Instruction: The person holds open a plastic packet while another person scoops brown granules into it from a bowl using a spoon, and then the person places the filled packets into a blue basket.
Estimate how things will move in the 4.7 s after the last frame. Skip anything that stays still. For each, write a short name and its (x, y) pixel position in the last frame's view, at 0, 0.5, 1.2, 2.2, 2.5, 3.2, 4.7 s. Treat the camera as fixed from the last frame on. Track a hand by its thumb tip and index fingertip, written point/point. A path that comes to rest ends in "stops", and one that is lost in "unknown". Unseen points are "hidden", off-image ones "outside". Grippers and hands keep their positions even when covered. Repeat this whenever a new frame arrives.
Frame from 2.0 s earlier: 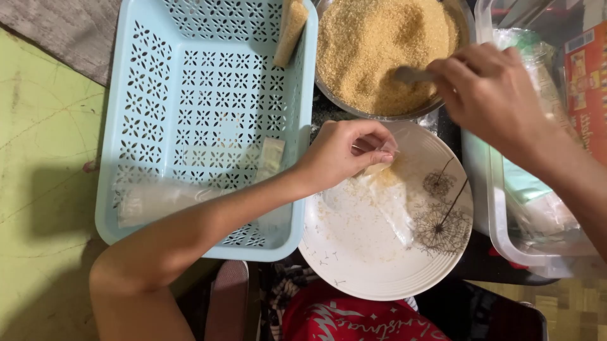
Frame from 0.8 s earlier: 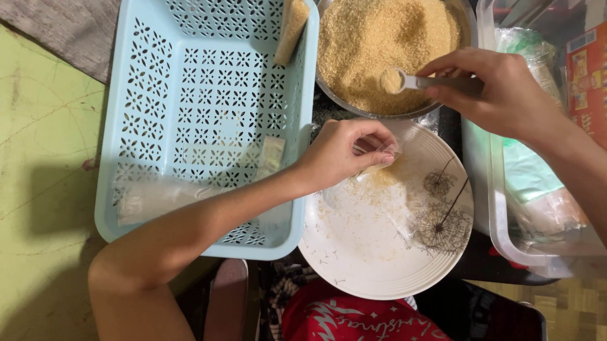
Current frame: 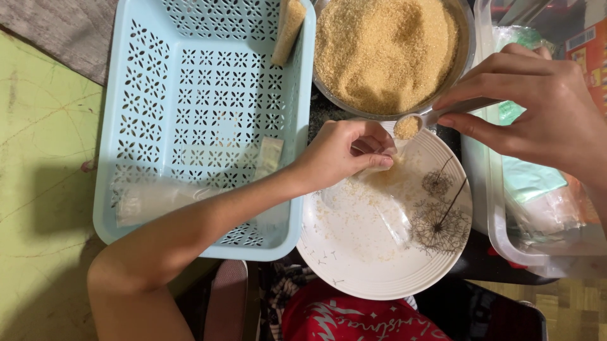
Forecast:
gray measuring spoon: (446, 113) (441, 115) (438, 117) (441, 85) (449, 112) (438, 116) (449, 96)
right hand: (441, 120)/(438, 105) (438, 118)/(440, 107) (436, 116)/(441, 111) (432, 93)/(427, 80) (438, 127)/(430, 107) (435, 121)/(431, 114) (439, 108)/(432, 91)

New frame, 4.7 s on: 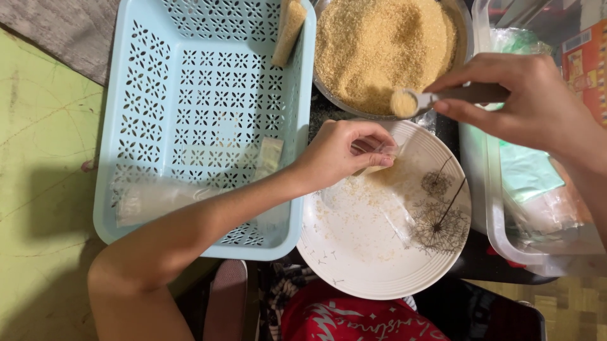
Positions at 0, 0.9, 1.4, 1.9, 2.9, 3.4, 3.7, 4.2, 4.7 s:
gray measuring spoon: (448, 96) (436, 114) (433, 118) (419, 82) (446, 111) (437, 115) (434, 116) (426, 90) (445, 86)
right hand: (438, 108)/(431, 91) (434, 122)/(425, 107) (432, 122)/(429, 113) (420, 86)/(407, 75) (437, 120)/(424, 109) (436, 115)/(427, 110) (432, 121)/(426, 116) (425, 90)/(421, 84) (436, 94)/(432, 81)

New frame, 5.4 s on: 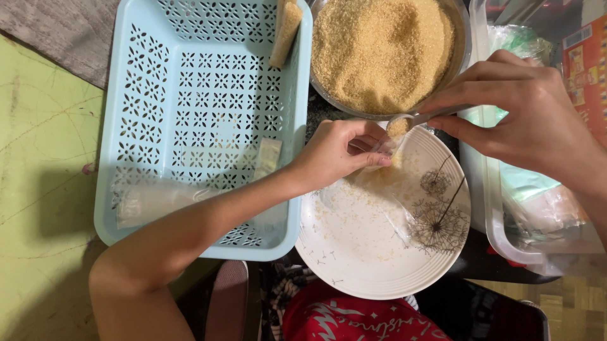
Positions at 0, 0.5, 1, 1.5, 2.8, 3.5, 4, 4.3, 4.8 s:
gray measuring spoon: (437, 114) (430, 116) (444, 56) (419, 87) (429, 119) (412, 88) (443, 93) (442, 110) (437, 115)
right hand: (431, 121)/(422, 110) (430, 117)/(424, 116) (453, 42)/(443, 48) (417, 91)/(411, 80) (424, 115)/(432, 114) (414, 92)/(399, 77) (432, 101)/(427, 85) (432, 122)/(421, 108) (432, 120)/(430, 109)

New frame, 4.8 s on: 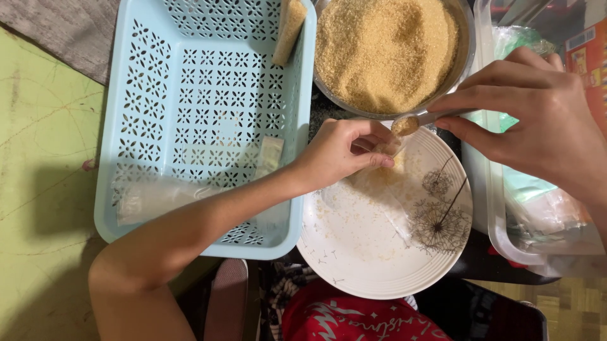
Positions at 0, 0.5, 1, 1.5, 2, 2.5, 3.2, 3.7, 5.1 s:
gray measuring spoon: (442, 115) (439, 120) (442, 56) (429, 79) (427, 78) (453, 107) (442, 120) (439, 113) (444, 120)
right hand: (437, 119)/(435, 108) (438, 115)/(429, 120) (451, 46)/(438, 47) (427, 79)/(420, 70) (422, 85)/(418, 68) (440, 117)/(433, 101) (444, 122)/(443, 111) (439, 112)/(441, 105) (437, 120)/(443, 108)

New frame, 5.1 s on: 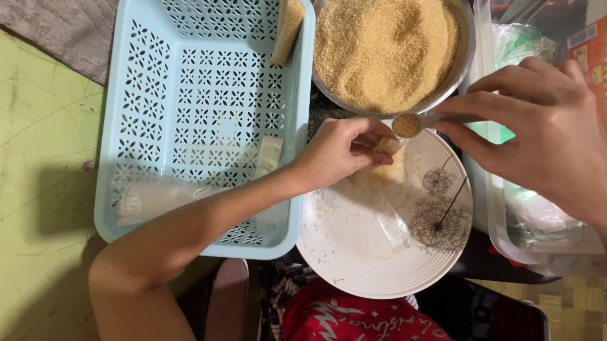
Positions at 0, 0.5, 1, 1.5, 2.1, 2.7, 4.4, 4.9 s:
gray measuring spoon: (443, 118) (433, 125) (432, 121) (430, 92) stops
narrow plastic packet of brown granules: (382, 156) (381, 156) (382, 156) (376, 154) (386, 149) (380, 138) hidden hidden
left hand: (390, 165)/(396, 140) (393, 166)/(395, 143) (393, 167)/(396, 145) (385, 151)/(393, 129) (394, 159)/(401, 131) (391, 151)/(385, 145) (395, 172)/(403, 153) (392, 166)/(401, 154)
right hand: (436, 119)/(442, 107) (428, 123)/(438, 117) (440, 112)/(438, 112) (417, 105)/(417, 93) (404, 133)/(403, 124) (440, 62)/(450, 20) unknown

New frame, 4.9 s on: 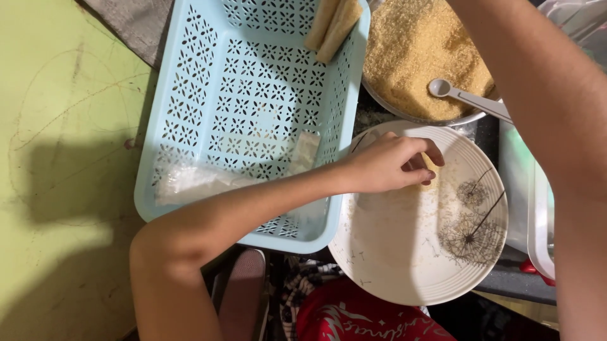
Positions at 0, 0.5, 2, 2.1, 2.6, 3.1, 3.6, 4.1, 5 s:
empty clear plastic packet: hidden hidden hidden hidden hidden hidden (352, 122) (426, 128) (439, 129)
left hand: (433, 174)/(442, 163) (433, 184)/(436, 181) (364, 124)/(352, 133) (336, 115)/(320, 135) (331, 112)/(315, 128) (337, 93)/(331, 106) (349, 120)/(350, 128) (394, 156)/(405, 129) (437, 165)/(438, 152)

